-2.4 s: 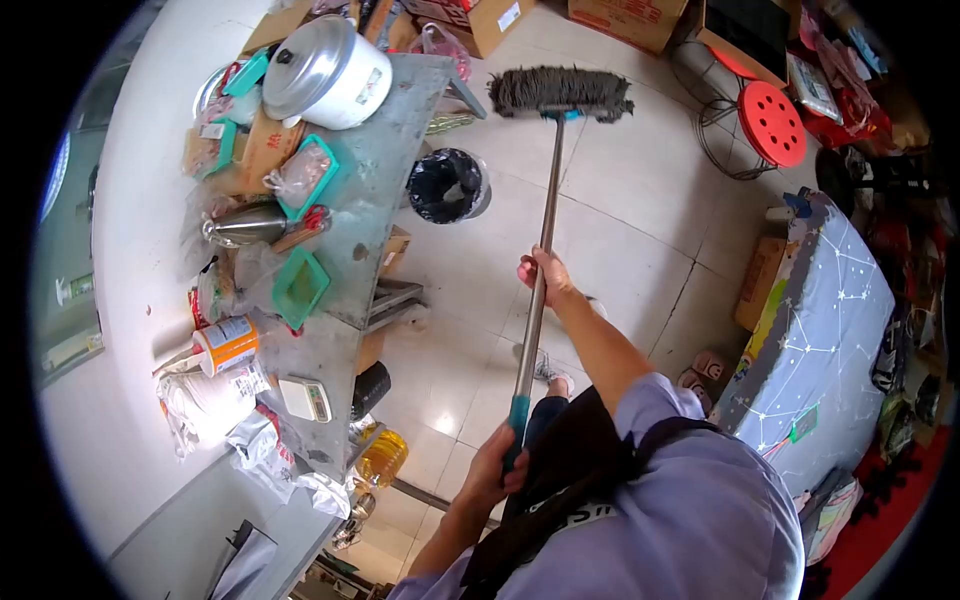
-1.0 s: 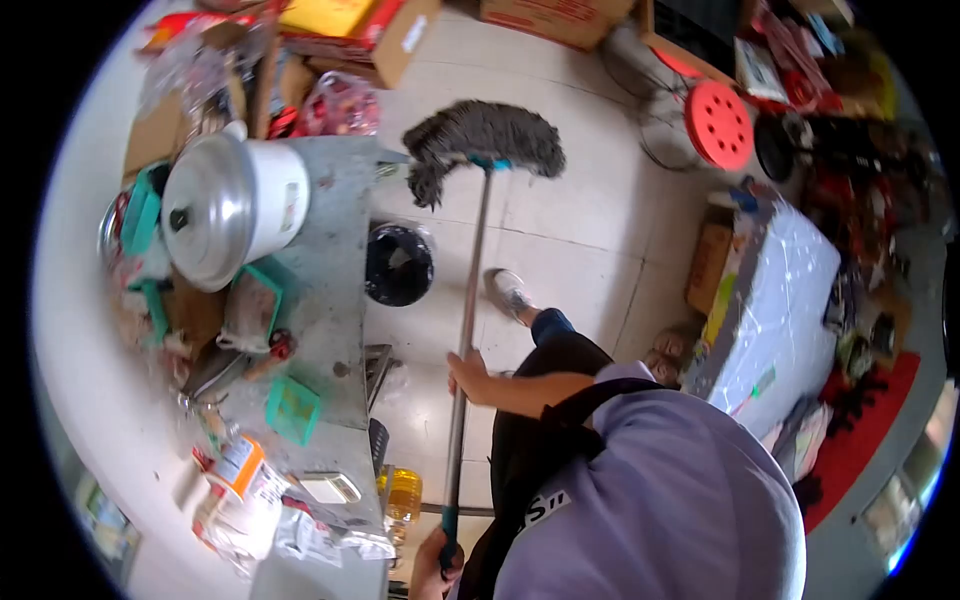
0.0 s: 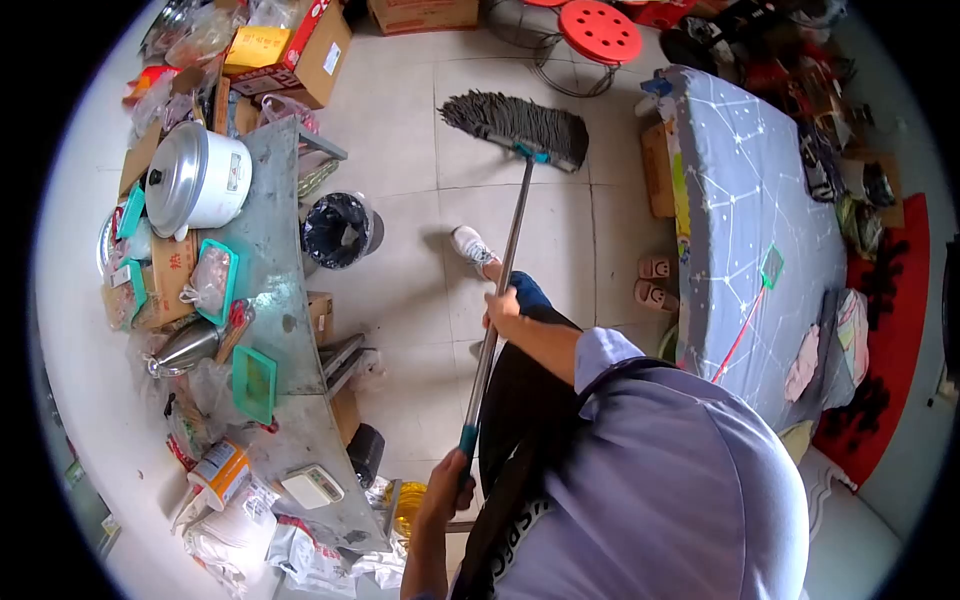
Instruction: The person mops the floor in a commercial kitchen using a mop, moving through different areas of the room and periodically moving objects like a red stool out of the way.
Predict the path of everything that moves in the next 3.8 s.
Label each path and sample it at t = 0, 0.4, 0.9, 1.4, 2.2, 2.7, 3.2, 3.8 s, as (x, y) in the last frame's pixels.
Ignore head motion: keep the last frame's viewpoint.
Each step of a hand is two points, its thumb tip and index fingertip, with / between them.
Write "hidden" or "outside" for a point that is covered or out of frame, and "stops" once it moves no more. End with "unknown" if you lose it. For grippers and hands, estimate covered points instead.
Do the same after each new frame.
mop with steel handle and gray head: (513, 240) (536, 296) (613, 198) (620, 286) (549, 544) (701, 492) (727, 212) (721, 200)
left hand: (462, 451)/(473, 454) (462, 529)/(463, 524) (590, 366)/(591, 381) (567, 468)/(566, 468) outside unknown
right hand: (487, 295)/(500, 293) (490, 362)/(502, 365) (559, 264)/(561, 252) (577, 313)/(596, 295) (450, 502)/(448, 500) (549, 496)/(541, 501) (658, 204)/(655, 206) (746, 223)/(737, 229)

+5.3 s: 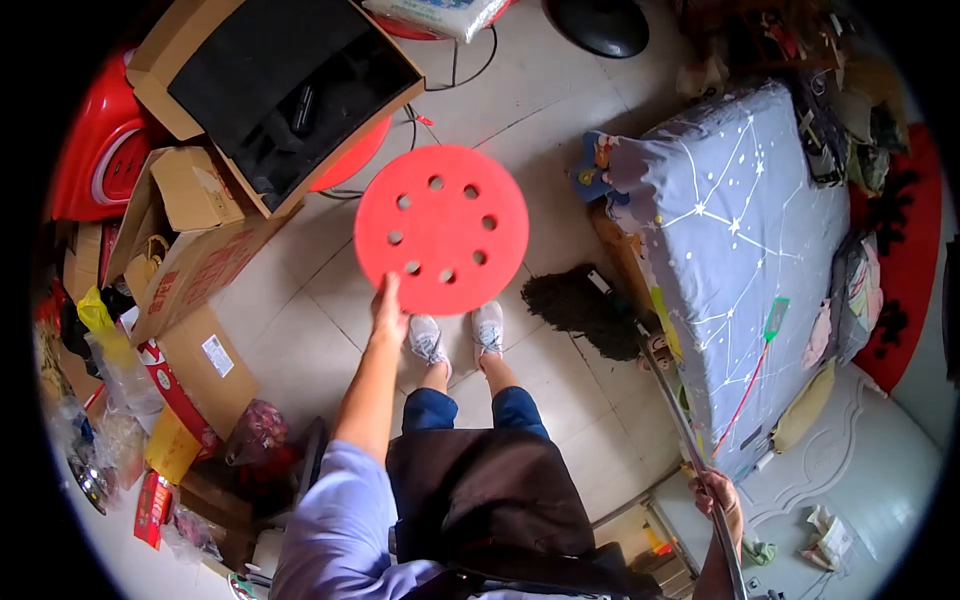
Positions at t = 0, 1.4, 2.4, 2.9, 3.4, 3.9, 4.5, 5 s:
mop with steel handle and gray head: (678, 417) outside hidden (672, 295) outside outside outside outside
red round stool with holes: (441, 229) (258, 389) stops
right hand: (707, 476)/(696, 467) (627, 433)/(595, 433) (747, 132)/(758, 150) (566, 250)/(545, 277) (464, 558)/(459, 561) outside (497, 489)/(504, 496) (572, 518)/(581, 520)

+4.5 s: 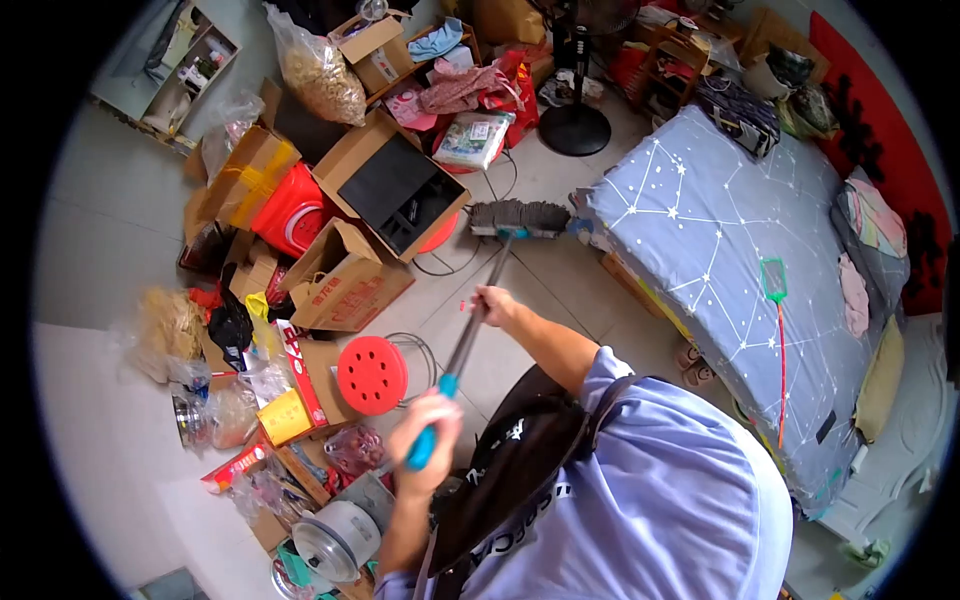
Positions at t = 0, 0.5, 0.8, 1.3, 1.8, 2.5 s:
mop with steel handle and gray head: (490, 285) (474, 272) (468, 287) (519, 292) (638, 303) (626, 287)
left hand: (453, 415)/(449, 415) (399, 246)/(406, 244) (372, 228)/(378, 231) (427, 197)/(455, 172) (495, 119)/(503, 128) (593, 56)/(595, 65)
right hand: (475, 289)/(477, 291) (492, 271)/(497, 273) (516, 292)/(518, 298) (574, 327)/(579, 328) (629, 297)/(628, 299) (645, 293)/(641, 291)

